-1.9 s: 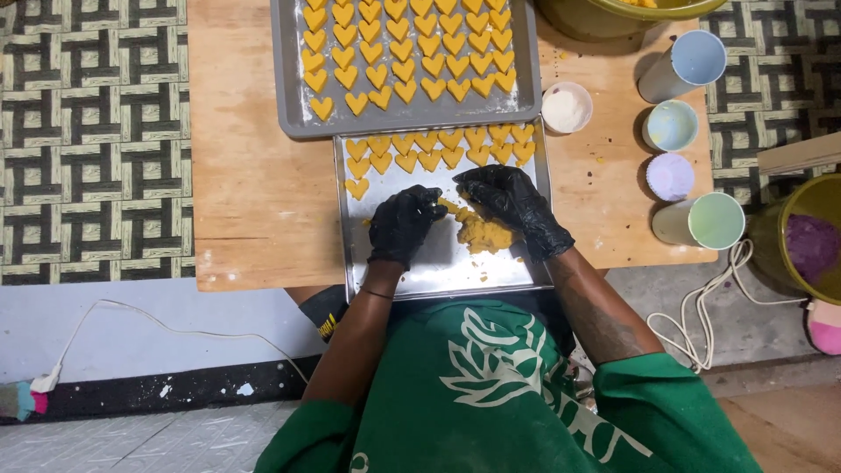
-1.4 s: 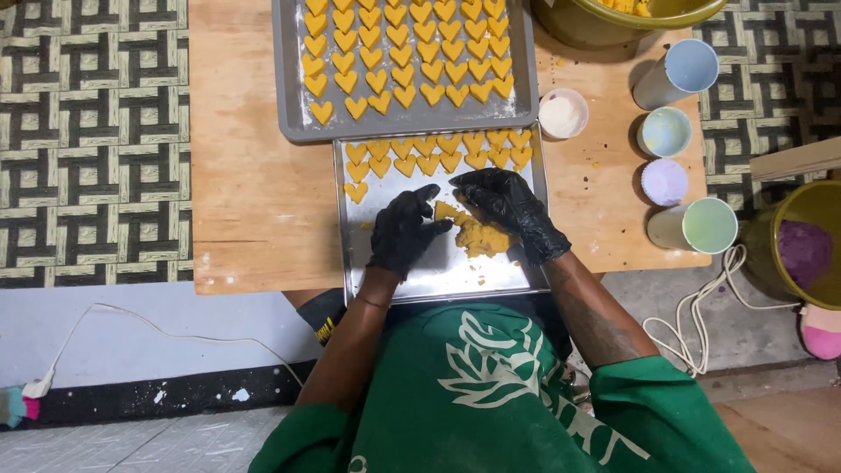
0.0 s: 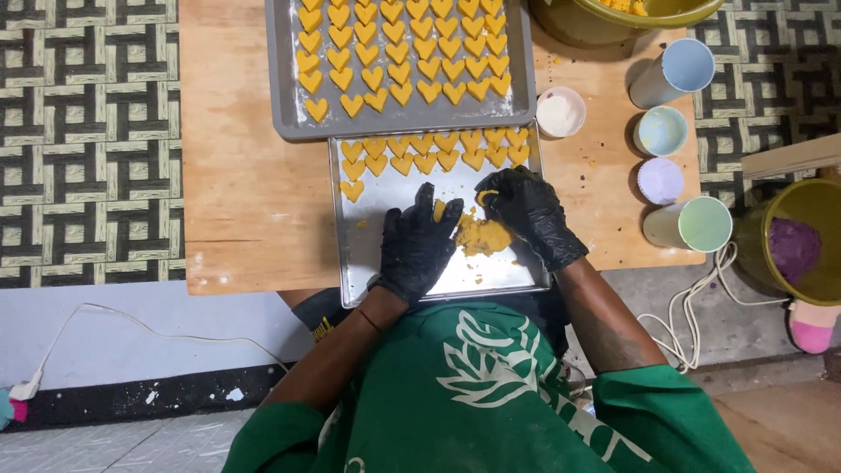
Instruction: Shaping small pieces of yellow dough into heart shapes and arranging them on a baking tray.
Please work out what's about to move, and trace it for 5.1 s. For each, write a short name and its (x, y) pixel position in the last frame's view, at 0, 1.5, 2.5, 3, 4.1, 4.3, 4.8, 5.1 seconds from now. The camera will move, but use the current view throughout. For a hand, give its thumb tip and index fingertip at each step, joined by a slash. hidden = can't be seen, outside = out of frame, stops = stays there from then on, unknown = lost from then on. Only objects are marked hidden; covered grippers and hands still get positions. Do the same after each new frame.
left hand: (451, 238)/(462, 199) (456, 230)/(456, 175) (466, 264)/(459, 195) (467, 270)/(468, 209) (460, 245)/(438, 175) (440, 234)/(453, 186) (439, 227)/(434, 208) (448, 233)/(441, 188)
right hand: (485, 196)/(483, 187) (476, 211)/(474, 194) (468, 209)/(467, 187) (465, 206)/(467, 185) (463, 207)/(461, 185) (463, 206)/(461, 185) (464, 207)/(463, 185) (464, 214)/(463, 207)

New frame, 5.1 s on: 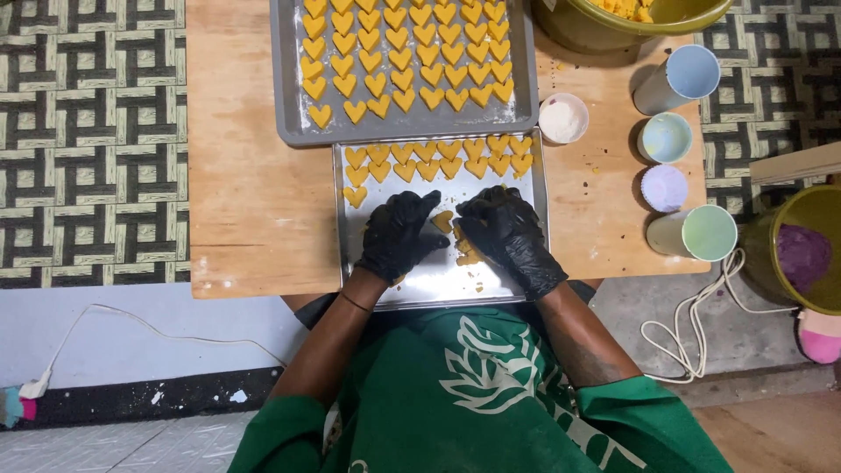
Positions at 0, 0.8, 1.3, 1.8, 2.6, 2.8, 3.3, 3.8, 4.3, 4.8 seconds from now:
small metal heart cutter: (442, 222) (444, 210) (463, 191) (466, 199) (464, 199) (463, 197) (460, 203) (461, 206) stops
yellow dough heart: (443, 222) (444, 210) (464, 191) (466, 199) (464, 199) (464, 200) (471, 198) stops
left hand: (446, 239)/(439, 194) (455, 216)/(437, 196) (469, 218)/(448, 179) (468, 219)/(455, 189) (476, 209)/(448, 187) (471, 214)/(451, 192) (473, 218)/(464, 204) stops
right hand: (461, 220)/(460, 213) (454, 214)/(451, 204) (470, 189)/(472, 180) (482, 186)/(473, 184) (461, 205)/(473, 164) (466, 205)/(477, 172) (467, 202)/(479, 173) stops

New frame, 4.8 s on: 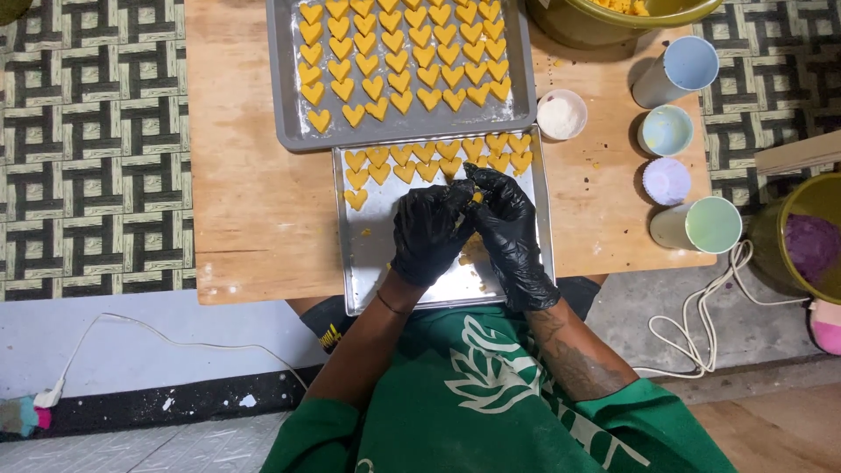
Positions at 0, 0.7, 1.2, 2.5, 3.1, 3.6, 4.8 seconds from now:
small metal heart cutter: (464, 208) (452, 207) (384, 198) (317, 204) (316, 206) (402, 214) (438, 227)
yellow dough heart: (477, 197) (459, 202) (428, 190) (383, 197) stops
left hand: (478, 219)/(465, 202) (472, 212)/(449, 194) (406, 196)/(375, 186) (332, 205)/(307, 204) (336, 207)/(307, 208) (429, 223)/(405, 202) (448, 246)/(434, 218)
right hand: (469, 198)/(477, 175) (467, 198)/(463, 181) (427, 197)/(431, 172) (376, 249)/(372, 204) (368, 242)/(366, 201) (451, 244)/(441, 211) (465, 212)/(460, 194)

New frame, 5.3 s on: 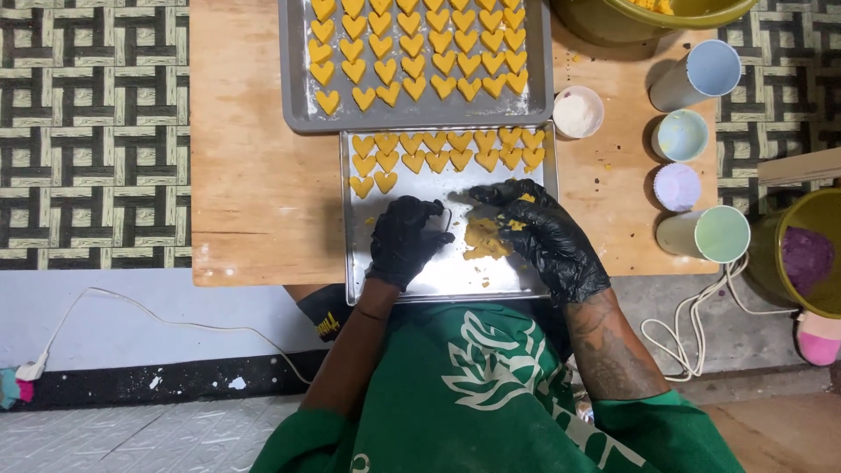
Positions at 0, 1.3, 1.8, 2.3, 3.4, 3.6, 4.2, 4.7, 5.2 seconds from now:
small lump of yellow dough: (523, 205) (511, 208) (468, 190) (455, 200) (457, 201) (459, 208) (450, 207) (462, 205) (472, 192)
left hand: (453, 239)/(441, 211) (448, 239)/(440, 211) (448, 233)/(441, 210) (447, 227)/(438, 206) (441, 233)/(433, 217) (437, 230)/(429, 220) (435, 219)/(436, 208) (447, 231)/(431, 220) (443, 231)/(452, 205)
right hand: (507, 201)/(506, 189) (538, 160)/(532, 195) (456, 190)/(459, 171) (448, 208)/(444, 190) (450, 208)/(449, 190) (453, 213)/(449, 197) (444, 213)/(447, 200) (456, 192)/(451, 184) (455, 194)/(447, 186)

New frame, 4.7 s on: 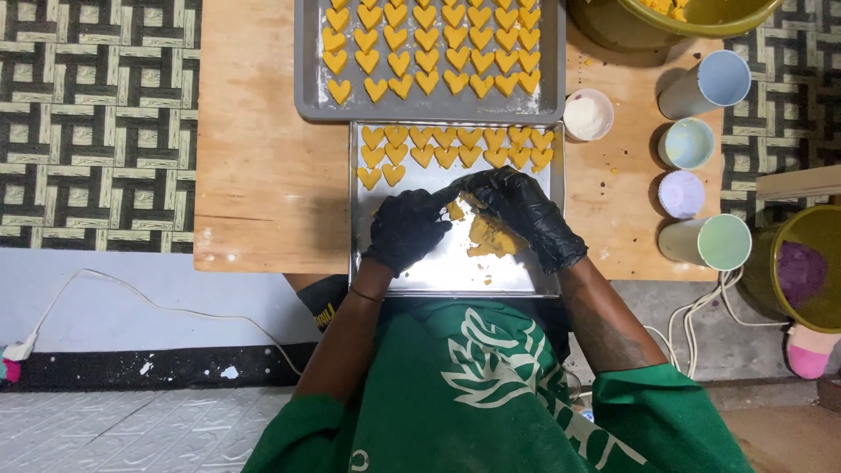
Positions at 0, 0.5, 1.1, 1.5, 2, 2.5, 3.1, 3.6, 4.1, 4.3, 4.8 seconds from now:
small lump of yellow dough: (470, 198) (481, 186) (481, 187) (475, 199) (468, 203) (476, 196) (489, 180) (490, 187) (463, 191) (461, 190) hidden
left hand: (452, 225)/(436, 213) (448, 225)/(457, 199) (455, 227)/(448, 194) (460, 223)/(450, 187) (456, 215)/(453, 195) (469, 222)/(460, 188) (462, 204)/(449, 194) (450, 199)/(449, 193) (454, 211)/(450, 192) (451, 215)/(445, 199) (448, 217)/(442, 204)
right hand: (465, 185)/(460, 177) (464, 187)/(456, 179) (463, 189)/(458, 173) (462, 204)/(460, 191) (462, 209)/(461, 195) (465, 205)/(463, 193) (475, 184)/(480, 170) (477, 190)/(479, 173) (457, 200)/(458, 185) (450, 202)/(452, 187) (472, 200)/(463, 192)

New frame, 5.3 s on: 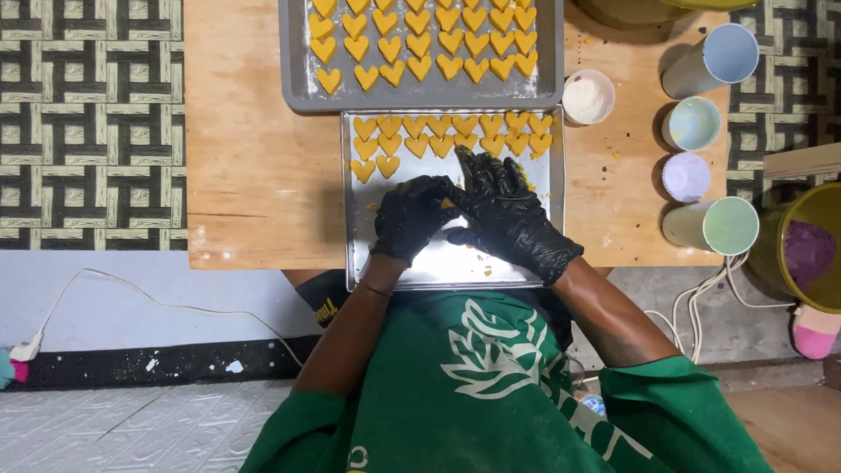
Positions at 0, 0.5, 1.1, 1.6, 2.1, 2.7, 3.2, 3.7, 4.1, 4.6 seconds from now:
left hand: (458, 208)/(446, 191) (459, 203)/(447, 203) (450, 207)/(437, 206) (441, 199)/(435, 206) (432, 204)/(422, 214) (468, 202)/(442, 194) (457, 185)/(441, 193) (463, 188)/(441, 188) (469, 217)/(448, 185) (461, 210)/(465, 215)
right hand: (439, 237)/(441, 181) (443, 258)/(441, 190) (440, 252)/(457, 179) (430, 264)/(442, 191) (438, 276)/(433, 214) (463, 261)/(467, 213) (463, 261)/(469, 214) (465, 259)/(470, 214) (467, 259)/(469, 215) (466, 246)/(475, 218)

